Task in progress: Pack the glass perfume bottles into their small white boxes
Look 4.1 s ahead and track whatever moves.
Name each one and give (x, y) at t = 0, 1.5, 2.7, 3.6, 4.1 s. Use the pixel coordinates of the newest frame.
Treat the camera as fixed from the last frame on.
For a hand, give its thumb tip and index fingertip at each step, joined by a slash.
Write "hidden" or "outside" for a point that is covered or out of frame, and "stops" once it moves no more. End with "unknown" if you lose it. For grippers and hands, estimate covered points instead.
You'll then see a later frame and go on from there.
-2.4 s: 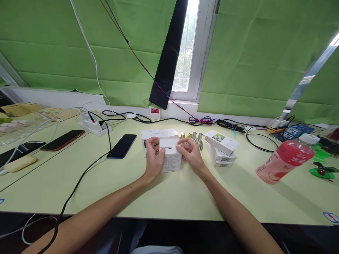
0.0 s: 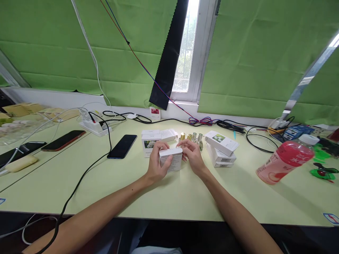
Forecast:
left hand: (171, 155)/(167, 151) (170, 152)/(172, 150) (170, 151)/(172, 150) (167, 149)/(171, 150) (168, 149)/(171, 150)
right hand: (181, 150)/(178, 148) (175, 148)/(174, 148) stops

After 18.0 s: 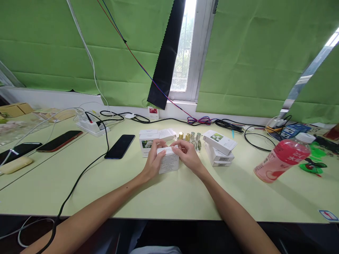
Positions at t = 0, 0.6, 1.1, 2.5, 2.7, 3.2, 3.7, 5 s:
white perfume box with yellow flower picture: (168, 159) (169, 160) (171, 161) (170, 158) (169, 159) (167, 157) (155, 150) (148, 150)
left hand: (165, 150)/(165, 145) (163, 151)/(169, 149) (175, 157)/(178, 150) (176, 161)/(181, 152) (176, 163)/(180, 153) (175, 158)/(176, 152) (166, 148)/(165, 145) (162, 147)/(162, 141)
right hand: (172, 148)/(171, 149) (172, 148)/(172, 149) (174, 145)/(175, 148) (179, 140)/(168, 143) (181, 139)/(169, 141) (183, 139)/(169, 139) (181, 139)/(170, 143) (176, 143)/(170, 151)

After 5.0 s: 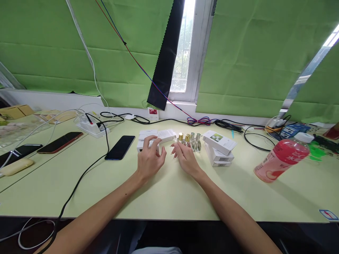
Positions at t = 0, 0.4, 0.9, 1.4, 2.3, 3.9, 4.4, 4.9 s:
glass perfume bottle with gold cap: (181, 139) (181, 139) (181, 139) (179, 143) (175, 147) (182, 147) stops
left hand: (162, 147)/(162, 142) (180, 175)/(177, 179) (180, 175)/(176, 180) (180, 175)/(177, 181) (180, 175)/(179, 180) (172, 135)/(173, 131) (173, 144)/(179, 130) (172, 138)/(179, 128)
right hand: (176, 144)/(171, 151) (193, 138)/(190, 136) (184, 143)/(182, 133) (182, 147)/(178, 136) (182, 146)/(176, 142) (181, 146)/(178, 146) stops

